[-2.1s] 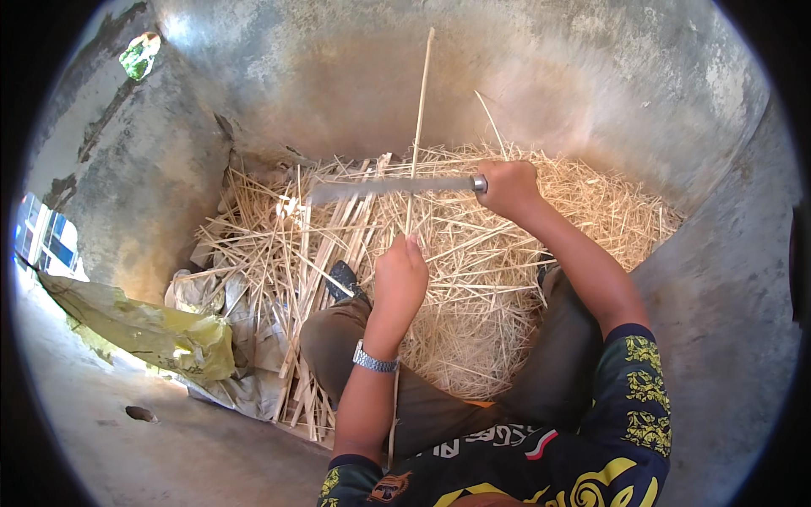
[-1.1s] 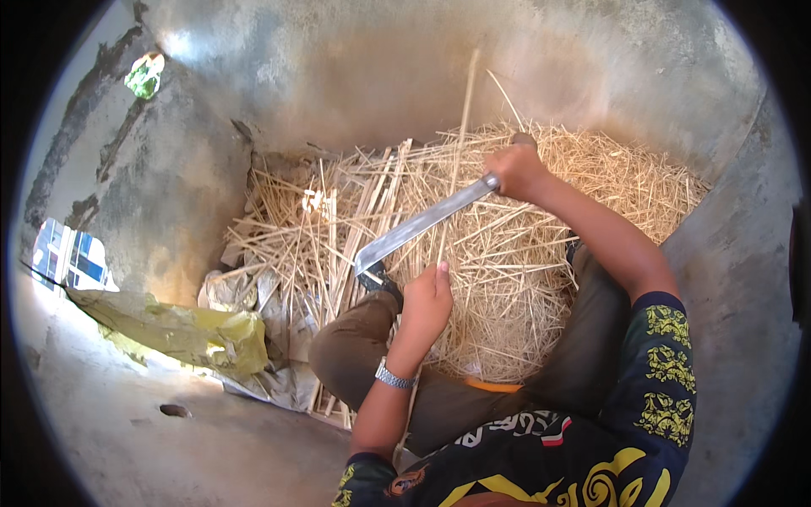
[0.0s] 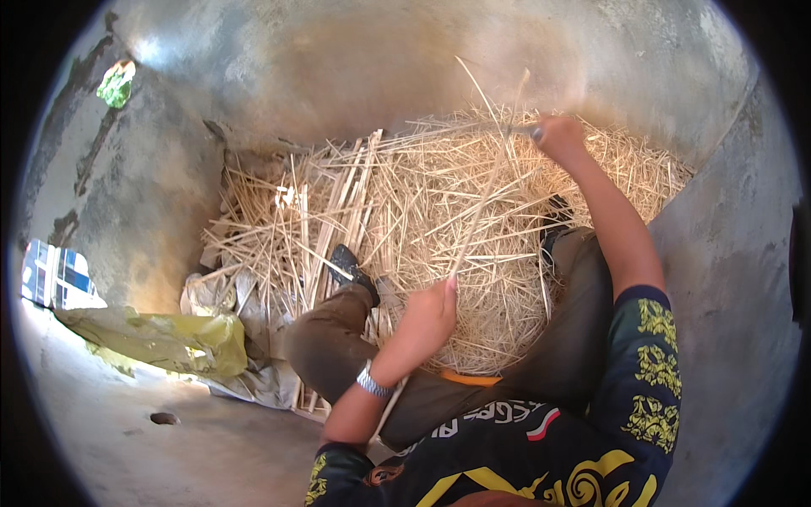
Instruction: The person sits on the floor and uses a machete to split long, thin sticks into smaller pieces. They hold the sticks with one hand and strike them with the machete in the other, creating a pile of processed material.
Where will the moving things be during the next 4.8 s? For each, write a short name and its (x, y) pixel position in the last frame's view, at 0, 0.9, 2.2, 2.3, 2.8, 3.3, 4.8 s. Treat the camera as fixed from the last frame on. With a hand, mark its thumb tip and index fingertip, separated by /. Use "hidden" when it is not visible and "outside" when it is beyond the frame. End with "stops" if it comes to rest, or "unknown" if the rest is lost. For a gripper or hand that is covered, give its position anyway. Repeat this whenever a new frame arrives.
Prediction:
machete with wooden handle: (494, 127) (509, 133) (641, 131) (658, 136) (544, 97) (547, 112) (524, 136)
long thin bamboo stick: (466, 243) (461, 236) (485, 205) (447, 206) (455, 218) (482, 245) (490, 228)
left hand: (453, 276)/(444, 299) (446, 291)/(434, 313) (465, 342)/(432, 351) (449, 318)/(421, 329) (437, 283)/(428, 305) (460, 309)/(451, 322) (449, 311)/(441, 326)
right hand: (536, 134)/(545, 135) (553, 147)/(559, 149) (626, 144)/(631, 151) (638, 149)/(640, 159) (567, 116)/(574, 121) (581, 139)/(587, 140) (572, 129)/(578, 130)

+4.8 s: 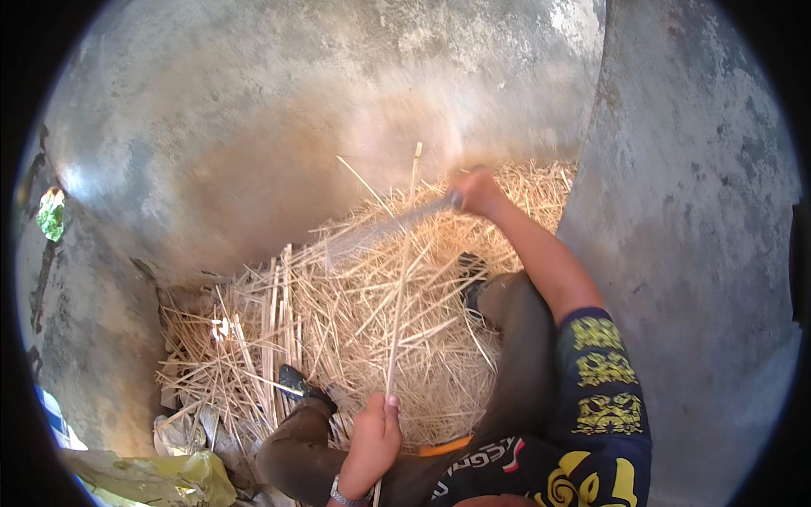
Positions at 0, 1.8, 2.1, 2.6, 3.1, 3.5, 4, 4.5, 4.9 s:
machete with wooden handle: (412, 217) (383, 199) (453, 176) (465, 184) (511, 177) (505, 147) (422, 175) (431, 190) (481, 167)
long thin bamboo stick: (398, 317) (382, 304) (425, 338) (438, 355) (437, 329) (389, 333) (419, 335) (419, 343) (408, 326)
left hand: (388, 399)/(388, 414) (393, 361)/(402, 383) (425, 401)/(430, 420) (431, 408)/(434, 430) (422, 414)/(428, 437) (397, 383)/(409, 395) (425, 400)/(438, 409) (423, 410)/(440, 412) (410, 420)/(422, 428)
right hand: (453, 192)/(459, 191) (432, 182)/(437, 183) (466, 187)/(473, 190) (473, 195)/(478, 194) (504, 193)/(513, 193) (504, 176)/(513, 181) (466, 191)/(472, 193) (462, 206)/(468, 205) (487, 193)/(494, 191)

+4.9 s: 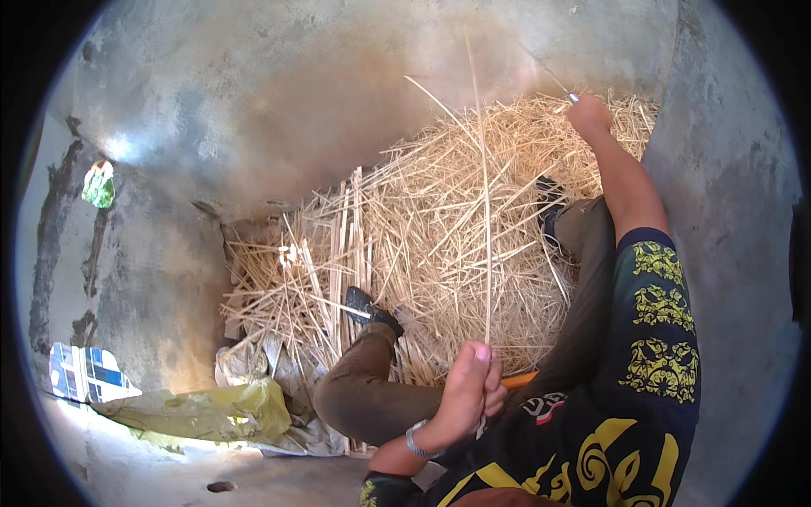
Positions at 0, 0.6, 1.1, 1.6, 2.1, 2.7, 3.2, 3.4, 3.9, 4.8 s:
machete with wooden handle: (560, 85) (514, 56) (516, 48) (503, 52) (446, 99) (393, 146) (471, 97) (489, 88) (481, 69) (380, 275)
long thin bamboo stick: (488, 241) (486, 219) (505, 225) (470, 260) (161, 239) (345, 251) (387, 264) (417, 267) (368, 261) (342, 255)
left hand: (481, 347)/(492, 357) (481, 335)/(498, 343) (494, 342)/(502, 363) (475, 320)/(469, 341) (208, 244)/(230, 247) (344, 215)/(353, 197) (426, 245)/(402, 230) (385, 340)/(373, 333) (376, 337)/(389, 347) (373, 328)/(390, 343)
right hand: (568, 112)/(575, 111) (549, 93)/(553, 102) (546, 80)/(556, 90) (543, 85)/(550, 95) (406, 191)/(428, 199) (383, 190)/(399, 197) (447, 128)/(447, 136) (458, 113)/(459, 123) (456, 124)/(468, 141) (414, 220)/(429, 219)

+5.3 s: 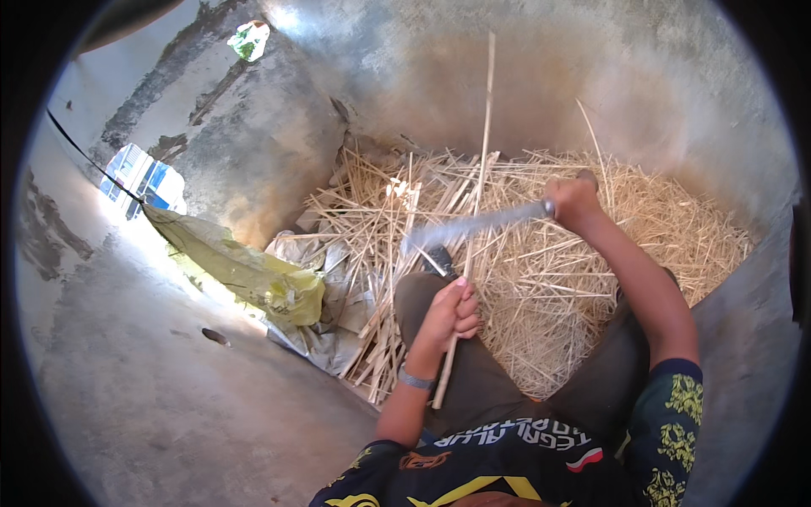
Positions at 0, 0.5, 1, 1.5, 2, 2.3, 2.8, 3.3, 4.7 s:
machete with wooden handle: (501, 217) (530, 141) (547, 152) (547, 174) (547, 165) (536, 175) (537, 171) (539, 164) (562, 162)
long thin bamboo stick: (476, 215) (486, 220) (498, 224) (500, 220) (497, 223) (500, 234) (497, 229) (490, 225) (497, 235)
left hand: (458, 276)/(461, 295) (468, 273)/(470, 290) (489, 285)/(485, 303) (485, 291)/(481, 303) (480, 295)/(478, 307) (484, 297)/(483, 310) (482, 294)/(485, 313) (472, 283)/(474, 301) (474, 294)/(473, 312)
right hand: (550, 196)/(557, 201) (564, 179)/(567, 180) (582, 174)/(586, 178) (587, 197)/(590, 197) (580, 190)/(584, 191) (576, 176)/(586, 183) (572, 164)/(581, 169) (579, 175)/(581, 175) (592, 180)/(599, 186)

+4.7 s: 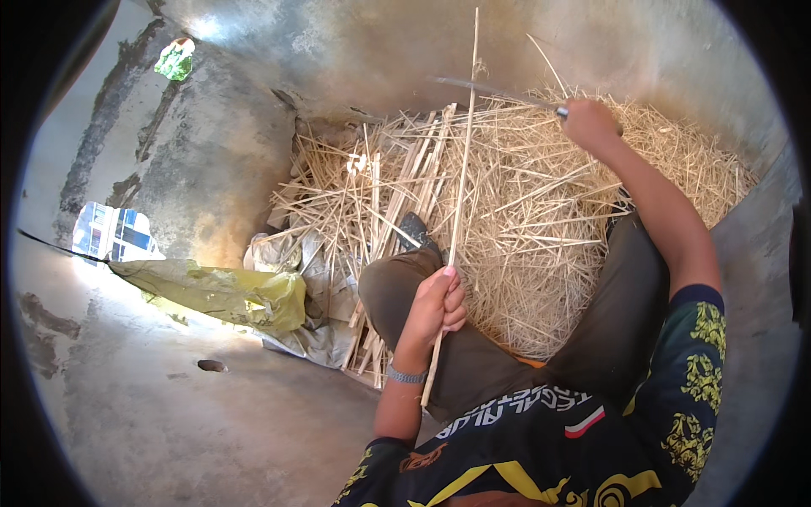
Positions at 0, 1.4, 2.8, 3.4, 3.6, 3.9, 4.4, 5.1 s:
machete with wooden handle: (526, 99) (596, 81) (582, 127) (593, 137) (646, 143) (600, 157) (593, 171) (681, 143)
long thin bamboo stick: (461, 196) (502, 250) (522, 240) (536, 237) (548, 258) (528, 249) (535, 272) (544, 273)
left hand: (448, 267)/(449, 288) (468, 323)/(459, 346) (468, 348)/(463, 371) (459, 363)/(453, 385) (463, 360)/(453, 381) (450, 370)/(442, 392) (454, 376)/(444, 400) (467, 367)/(454, 388)
right hand: (564, 114)/(573, 119) (624, 107)/(625, 108) (626, 137)/(629, 137) (649, 140)/(652, 143) (672, 154)/(674, 154) (653, 146)/(653, 140) (654, 155)/(656, 157) (690, 170)/(689, 169)

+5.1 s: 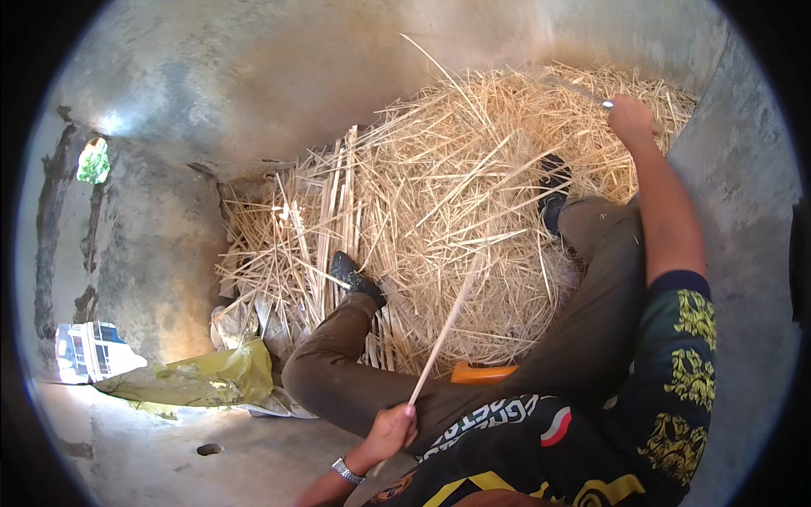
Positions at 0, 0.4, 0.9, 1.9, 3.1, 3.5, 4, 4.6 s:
machete with wooden handle: (587, 94) (500, 139) (620, 120) (471, 97) (308, 262) (307, 260) (296, 194) (280, 219)
long thin bamboo stick: (466, 289) (448, 268) (400, 283) (322, 299) (298, 289) (289, 292) (284, 272) (276, 276)
left hand: (413, 405)/(411, 425) (405, 407)/(407, 428) (398, 396)/(401, 417) (341, 313)/(346, 306) (323, 321)/(333, 329) (316, 333)/(331, 341) (319, 324)/(334, 333) (317, 324)/(336, 339)
right hand: (604, 118)/(604, 117) (560, 129)/(558, 126) (615, 103)/(618, 109) (471, 114)/(487, 110) (361, 221)/(368, 217) (365, 227)/(373, 222) (339, 209)/(348, 203) (338, 224)/(347, 214)

